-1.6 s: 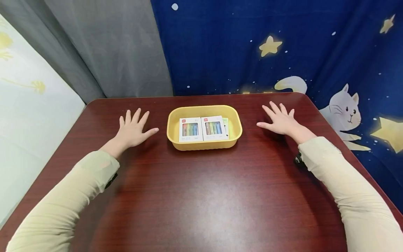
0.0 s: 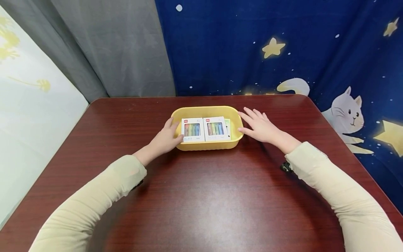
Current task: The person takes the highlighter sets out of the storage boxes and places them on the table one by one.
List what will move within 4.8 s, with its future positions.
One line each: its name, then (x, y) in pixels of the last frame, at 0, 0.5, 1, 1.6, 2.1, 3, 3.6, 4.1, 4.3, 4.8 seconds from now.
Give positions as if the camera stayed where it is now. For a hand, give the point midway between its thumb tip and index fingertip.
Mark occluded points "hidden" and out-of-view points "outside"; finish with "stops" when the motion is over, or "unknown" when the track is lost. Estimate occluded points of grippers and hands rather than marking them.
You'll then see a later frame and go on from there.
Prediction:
left hand: (177, 128) (168, 126) (169, 127) (169, 124) stops

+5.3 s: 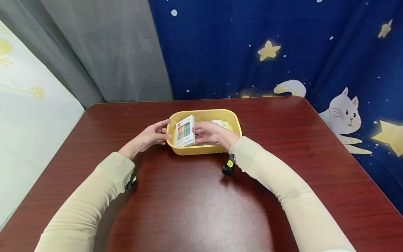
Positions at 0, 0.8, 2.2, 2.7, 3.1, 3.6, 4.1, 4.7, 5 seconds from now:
white highlighter set box: (184, 131) (185, 129) (224, 130) (247, 139) (257, 152) (256, 163) (250, 167) stops
right hand: (188, 127) (190, 124) (230, 123) (251, 132) (260, 143) (259, 157) (254, 161) stops

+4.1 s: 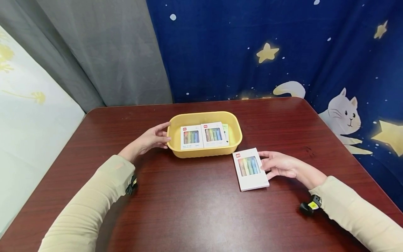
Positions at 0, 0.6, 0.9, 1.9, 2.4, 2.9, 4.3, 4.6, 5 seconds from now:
white highlighter set box: (213, 134) (213, 134) (213, 134) (213, 134) (213, 134) (213, 134) (214, 134) (210, 135) (203, 136)
right hand: (254, 162) (255, 163) (255, 164) (259, 151) (258, 132) (246, 112) (217, 115) (214, 117) (208, 119)

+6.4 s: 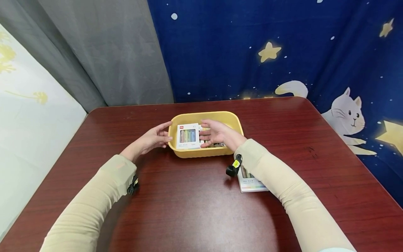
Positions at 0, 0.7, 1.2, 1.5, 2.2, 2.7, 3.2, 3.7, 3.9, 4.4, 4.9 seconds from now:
white highlighter set box: (249, 176) (249, 176) (249, 176) (249, 176) (249, 176) (249, 176) (249, 176) (249, 176) (249, 176) (249, 172) (239, 174)
white highlighter set box: (188, 136) (187, 134) (186, 133) (190, 130) (212, 127) (241, 131) (268, 142) (278, 161) (278, 165) (275, 168) (266, 171)
right hand: (197, 123) (192, 127) (188, 130) (193, 126) (216, 123) (245, 126) (273, 139) (281, 157) (280, 162) (279, 166) (270, 169)

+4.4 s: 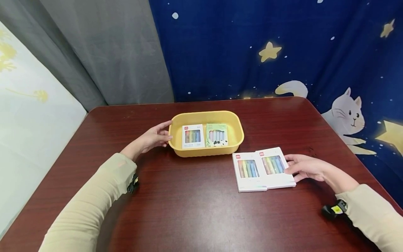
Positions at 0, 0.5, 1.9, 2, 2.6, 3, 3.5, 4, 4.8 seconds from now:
white highlighter set box: (249, 172) (239, 174) (233, 173) (233, 173) (230, 174) stops
white highlighter set box: (275, 168) (266, 170) (260, 172) (260, 172) (257, 172) (256, 172) (254, 172) stops
right hand: (279, 165) (270, 168) (265, 169) (265, 168) (261, 167) (260, 167) (260, 167) (264, 155) (251, 117)

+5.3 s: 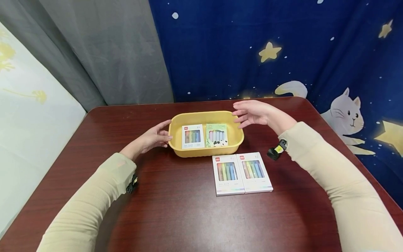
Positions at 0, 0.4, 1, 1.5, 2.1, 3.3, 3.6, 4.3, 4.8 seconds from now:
white highlighter set box: (193, 137) (193, 137) (193, 137) (192, 136) (189, 137) (186, 134) (186, 134) (188, 129) (189, 128)
right hand: (231, 106) (217, 110) (201, 114) (199, 118) (194, 121) (187, 129) (187, 129) (189, 124) (190, 124)

